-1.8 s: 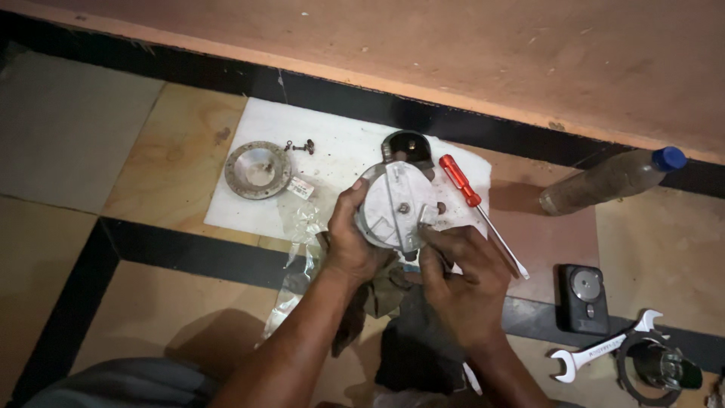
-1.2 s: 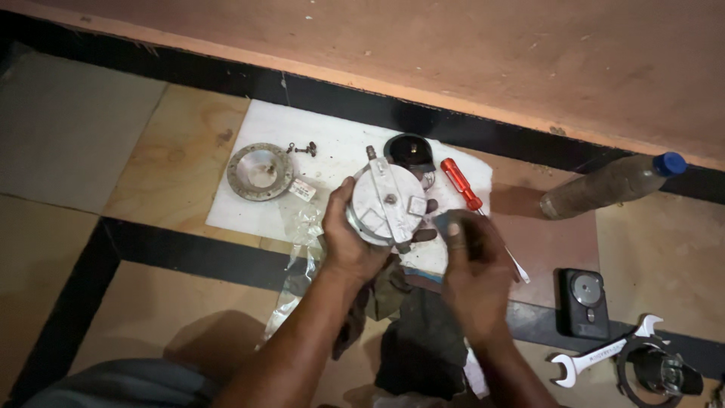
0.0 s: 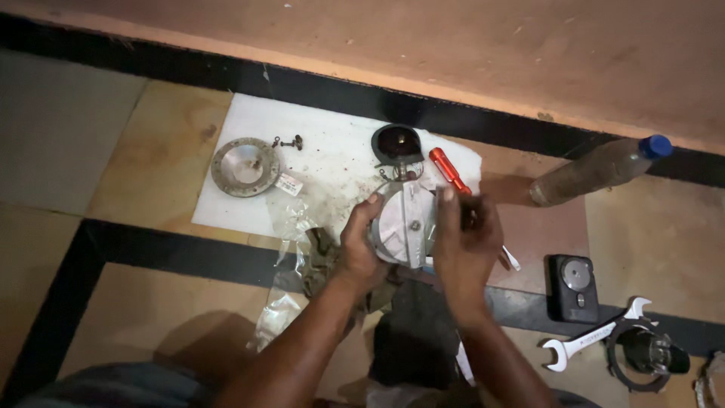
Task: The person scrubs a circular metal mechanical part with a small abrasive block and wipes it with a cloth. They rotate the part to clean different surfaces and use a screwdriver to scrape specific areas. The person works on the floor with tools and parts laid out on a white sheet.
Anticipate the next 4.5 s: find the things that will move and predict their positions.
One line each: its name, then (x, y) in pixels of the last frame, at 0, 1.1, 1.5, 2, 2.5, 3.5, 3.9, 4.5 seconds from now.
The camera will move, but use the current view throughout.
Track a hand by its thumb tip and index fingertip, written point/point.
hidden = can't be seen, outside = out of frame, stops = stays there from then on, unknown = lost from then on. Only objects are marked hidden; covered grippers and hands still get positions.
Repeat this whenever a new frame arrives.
round silver metal housing: (404, 223) (377, 202) (387, 210) (381, 204) (382, 203) (384, 203) (386, 205) (383, 197)
small blue abrasive block: (462, 213) (411, 240) (431, 221) (425, 227) (441, 212) (432, 214) (425, 221) (455, 200)
left hand: (365, 195)/(405, 185) (339, 180)/(381, 157) (350, 183)/(389, 168) (344, 180)/(386, 161) (342, 180)/(384, 157) (346, 180)/(388, 166) (349, 180)/(393, 166) (350, 165)/(399, 164)
right hand: (445, 202)/(442, 215) (412, 226)/(416, 235) (428, 213)/(437, 216) (420, 220)/(425, 215) (425, 213)/(427, 212) (422, 210)/(421, 207) (423, 213)/(429, 215) (450, 207)/(452, 200)

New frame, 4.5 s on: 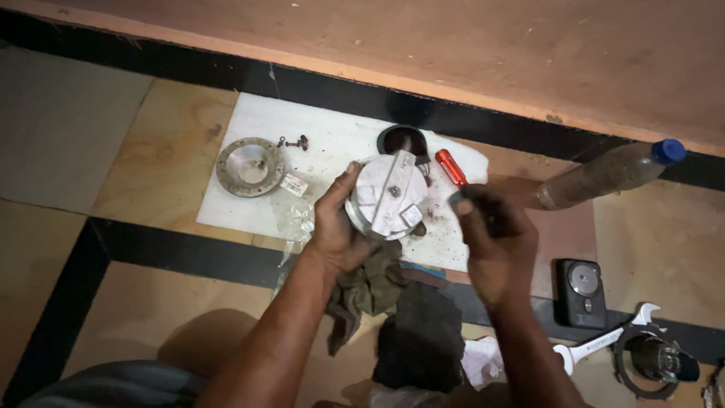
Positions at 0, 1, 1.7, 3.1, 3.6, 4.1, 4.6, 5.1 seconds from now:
round silver metal housing: (387, 196) (379, 191) (400, 203) (411, 213) (405, 213) (409, 224) (400, 222) (410, 220)
small blue abrasive block: (461, 199) (412, 227) (465, 211) (479, 219) (431, 219) (451, 237) stops
red-handled screwdriver: (460, 182) (460, 182) (460, 182) (460, 182) (460, 182) (472, 208) (528, 186) (690, 366)
left hand: (354, 164)/(403, 163) (332, 180)/(383, 159) (351, 199)/(400, 178) (401, 182)/(377, 194) (387, 176)/(388, 197) (416, 237)/(405, 207) (407, 236)/(394, 208) (405, 232)/(394, 207)
right hand: (456, 207)/(458, 199) (409, 230)/(410, 233) (445, 202)/(448, 207) (500, 187)/(506, 189) (412, 236)/(424, 194) (464, 238)/(479, 200) (498, 222)/(508, 220) (554, 247)/(565, 246)

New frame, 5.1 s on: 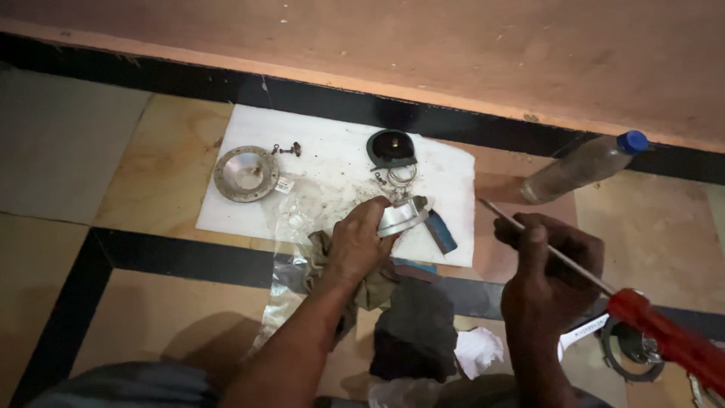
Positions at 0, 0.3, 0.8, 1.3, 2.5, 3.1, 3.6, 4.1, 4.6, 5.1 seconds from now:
red-handled screwdriver: (613, 297) (533, 277) (532, 255) (526, 258) (512, 289) (492, 306) (480, 307) (503, 303) (501, 305) (475, 307)
left hand: (397, 228)/(384, 205) (393, 235)/(385, 204) (393, 231)/(388, 201) (399, 233)/(390, 206) (414, 241)/(403, 210) (414, 247)/(403, 220) stops
right hand: (529, 228)/(540, 227) (465, 234)/(475, 242) (470, 220)/(471, 230) (464, 225)/(466, 235) (451, 246)/(448, 237) (441, 254)/(442, 253) (432, 254)/(434, 251) (445, 259)/(445, 255) (439, 260)/(439, 255) (430, 251)/(436, 243)

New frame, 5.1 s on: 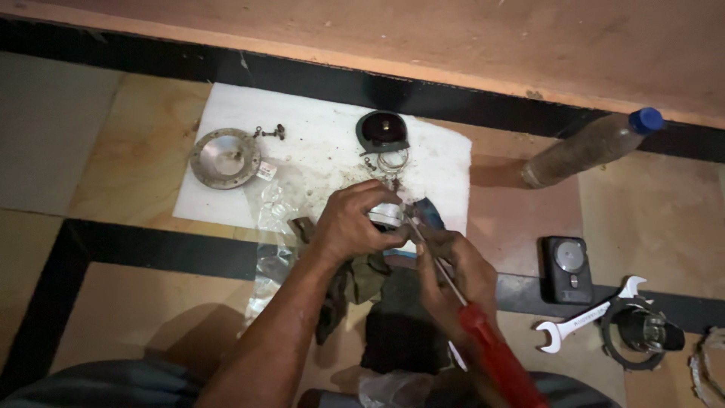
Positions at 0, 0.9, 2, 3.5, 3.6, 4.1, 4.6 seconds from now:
round silver metal housing: (386, 214) (375, 218) (384, 238) (381, 229) stops
red-handled screwdriver: (468, 309) (516, 247) (481, 194) (475, 207) (459, 197) (483, 199) (509, 192)
left hand: (407, 232)/(398, 204) (390, 227)/(376, 199) (397, 264)/(393, 213) (397, 251)/(390, 209) (397, 248)/(392, 206) stops
right hand: (424, 242)/(430, 234) (460, 204)/(443, 215) (438, 216)/(433, 208) (433, 215)/(431, 211) (436, 210)/(437, 210) (443, 225)/(436, 212) (450, 201)/(450, 207)

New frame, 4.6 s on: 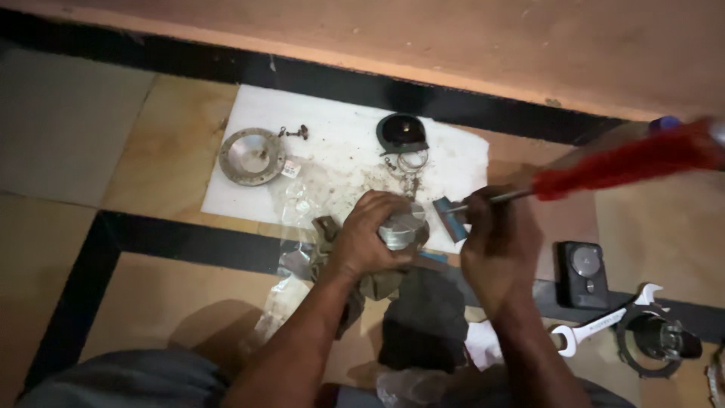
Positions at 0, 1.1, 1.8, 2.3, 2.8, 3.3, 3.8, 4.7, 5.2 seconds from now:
round silver metal housing: (401, 229) (402, 226) (402, 223) (406, 219) (383, 186) (374, 165) (381, 203) (393, 186) (416, 209)
red-handled screwdriver: (536, 188) (525, 183) (537, 184) (492, 193) (517, 188) stops
olive-green cloth: (372, 287) (372, 287) (372, 287) (372, 287) (354, 276) (399, 253) (421, 270) (428, 251) (416, 260)
left hand: (410, 245)/(406, 205) (413, 243)/(412, 202) (411, 245)/(409, 205) (410, 243)/(416, 192) (376, 202)/(362, 165) (364, 165)/(356, 136) (375, 187)/(382, 166) (365, 178)/(387, 146) (392, 196)/(419, 171)
right hand: (469, 201)/(469, 207) (469, 205)/(466, 204) (458, 205)/(453, 201) (489, 211)/(497, 217) (396, 268)/(392, 259) (479, 217)/(480, 211) (441, 221)/(440, 208) (488, 201)/(475, 185) (448, 204)/(426, 203)

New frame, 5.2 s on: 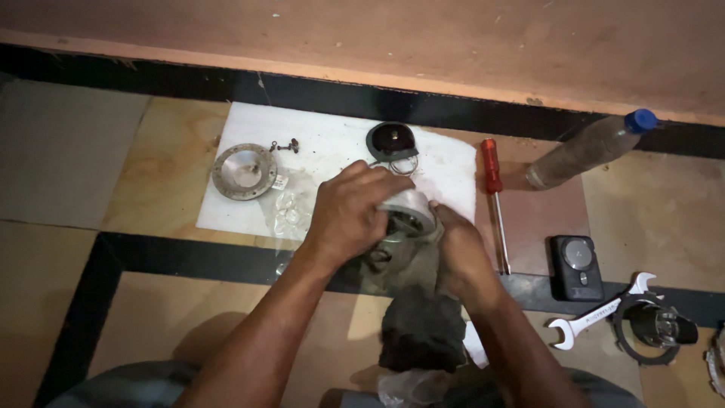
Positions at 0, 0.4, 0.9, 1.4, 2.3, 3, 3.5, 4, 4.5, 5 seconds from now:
round silver metal housing: (404, 214) (394, 206) (403, 185) (401, 189) (390, 192) (380, 183) (363, 165) (357, 200) (376, 197) (402, 204)
small blue abrasive block: (439, 223) (439, 223) (439, 223) (439, 223) (439, 223) (439, 223) (439, 223) (434, 216) (432, 216) (457, 203)
olive-green cloth: (406, 264) (406, 262) (423, 245) (431, 245) (424, 236) (408, 238) (383, 266) (386, 297) stops
left hand: (381, 203)/(405, 177) (390, 192)/(397, 170) (408, 200)/(383, 125) (408, 197)/(395, 141) (391, 193)/(399, 168) (366, 177)/(392, 158) (363, 167)/(356, 122) (332, 192)/(355, 164) (362, 198)/(374, 173) (402, 216)/(393, 171)
right hand: (437, 207)/(416, 207) (452, 197)/(450, 193) (470, 197)/(471, 194) (466, 207)/(464, 202) (444, 203)/(453, 184) (435, 213)/(439, 199) (394, 240)/(381, 231) (437, 210)/(450, 211) (436, 199)/(440, 194) (458, 189)/(459, 196)

